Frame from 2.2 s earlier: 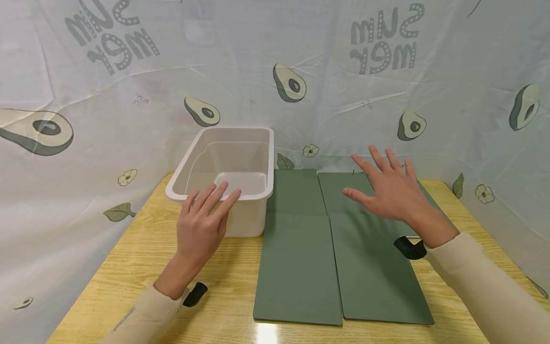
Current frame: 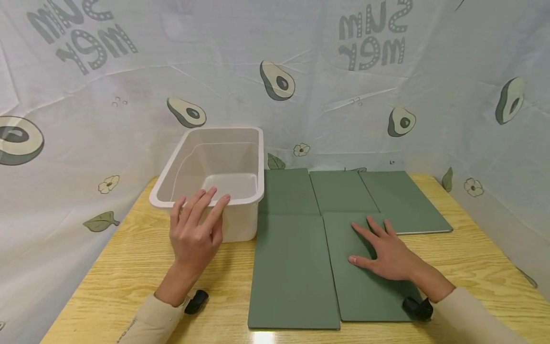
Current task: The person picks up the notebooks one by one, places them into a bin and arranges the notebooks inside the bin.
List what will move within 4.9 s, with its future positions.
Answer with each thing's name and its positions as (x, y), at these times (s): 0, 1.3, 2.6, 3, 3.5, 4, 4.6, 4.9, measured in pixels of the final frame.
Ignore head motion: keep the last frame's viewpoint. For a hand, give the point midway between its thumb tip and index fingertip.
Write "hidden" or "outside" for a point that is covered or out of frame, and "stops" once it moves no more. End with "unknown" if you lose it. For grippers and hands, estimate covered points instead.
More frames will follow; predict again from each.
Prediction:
green notebook: (372, 263) (372, 264) (373, 262) (374, 258) (370, 233) (365, 205) (349, 175) (340, 161)
right hand: (345, 240) (385, 219) (386, 220) (390, 214) (396, 191) (397, 168) (387, 139) (373, 123)

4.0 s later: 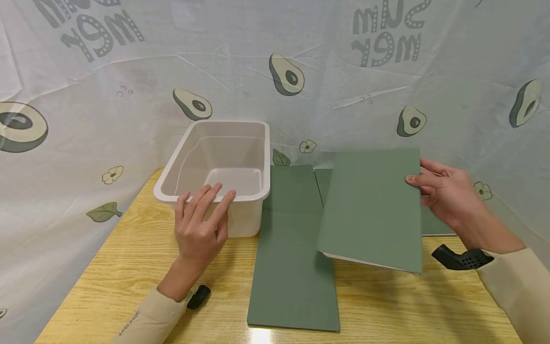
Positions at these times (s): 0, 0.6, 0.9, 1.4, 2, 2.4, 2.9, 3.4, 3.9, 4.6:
green notebook: (373, 205) (358, 174) (350, 161) (333, 132) (318, 113) (304, 115) (276, 127) (258, 131) (247, 137) (233, 155)
right hand: (407, 168) (399, 138) (386, 122) (362, 96) (345, 79) (329, 81) (301, 92) (284, 97) (271, 102) (247, 121)

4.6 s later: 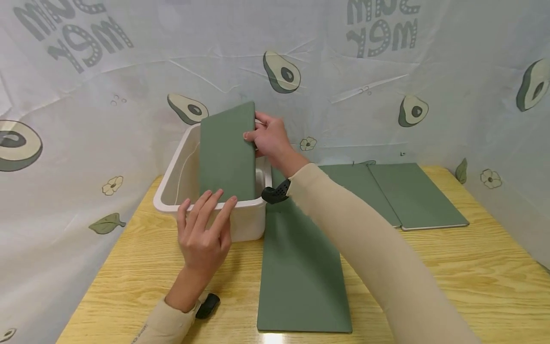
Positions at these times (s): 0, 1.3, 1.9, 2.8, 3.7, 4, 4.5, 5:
green notebook: (229, 158) (234, 166) (229, 168) (234, 183) stops
right hand: (242, 122) (236, 143) (234, 144) (227, 146) (263, 173) (284, 186) (304, 204) (305, 231)

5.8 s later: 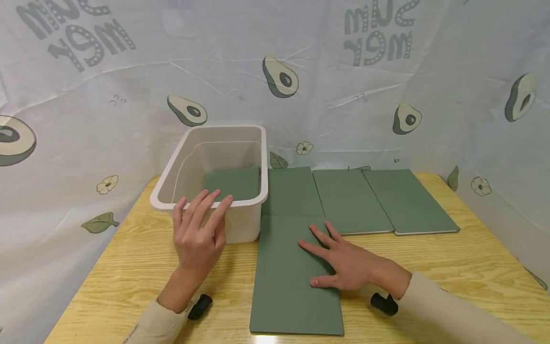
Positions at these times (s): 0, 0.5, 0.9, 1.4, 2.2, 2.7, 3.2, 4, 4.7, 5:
green notebook: (296, 270) (296, 270) (296, 270) (296, 270) (296, 271) (294, 270) (294, 270) (308, 246) (318, 203) (319, 182)
right hand: (299, 259) (301, 259) (306, 252) (323, 233) (320, 238) (321, 238) (318, 241) (336, 219) (351, 179) (354, 158)

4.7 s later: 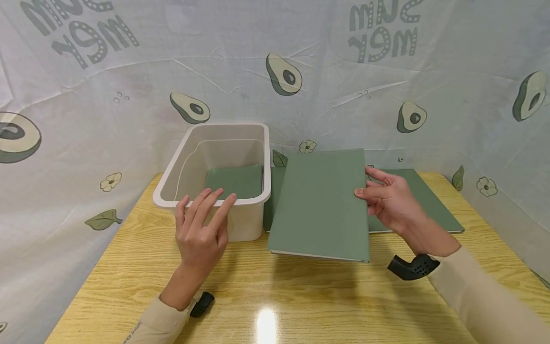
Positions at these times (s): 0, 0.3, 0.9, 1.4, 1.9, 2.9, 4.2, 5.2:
green notebook: (322, 203) (324, 181) (317, 155) (305, 140) (290, 138) (255, 145) (231, 164) (234, 182)
right hand: (355, 179) (359, 158) (353, 131) (335, 119) (319, 116) (279, 121) (248, 136) (227, 160)

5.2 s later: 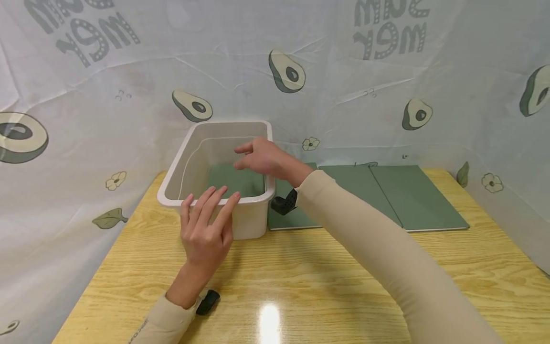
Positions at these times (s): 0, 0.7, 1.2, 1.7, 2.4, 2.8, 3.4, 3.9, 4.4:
right hand: (229, 159) (237, 155) (272, 163) (333, 168) (400, 169) (423, 174) (421, 187) (411, 207) (413, 208)

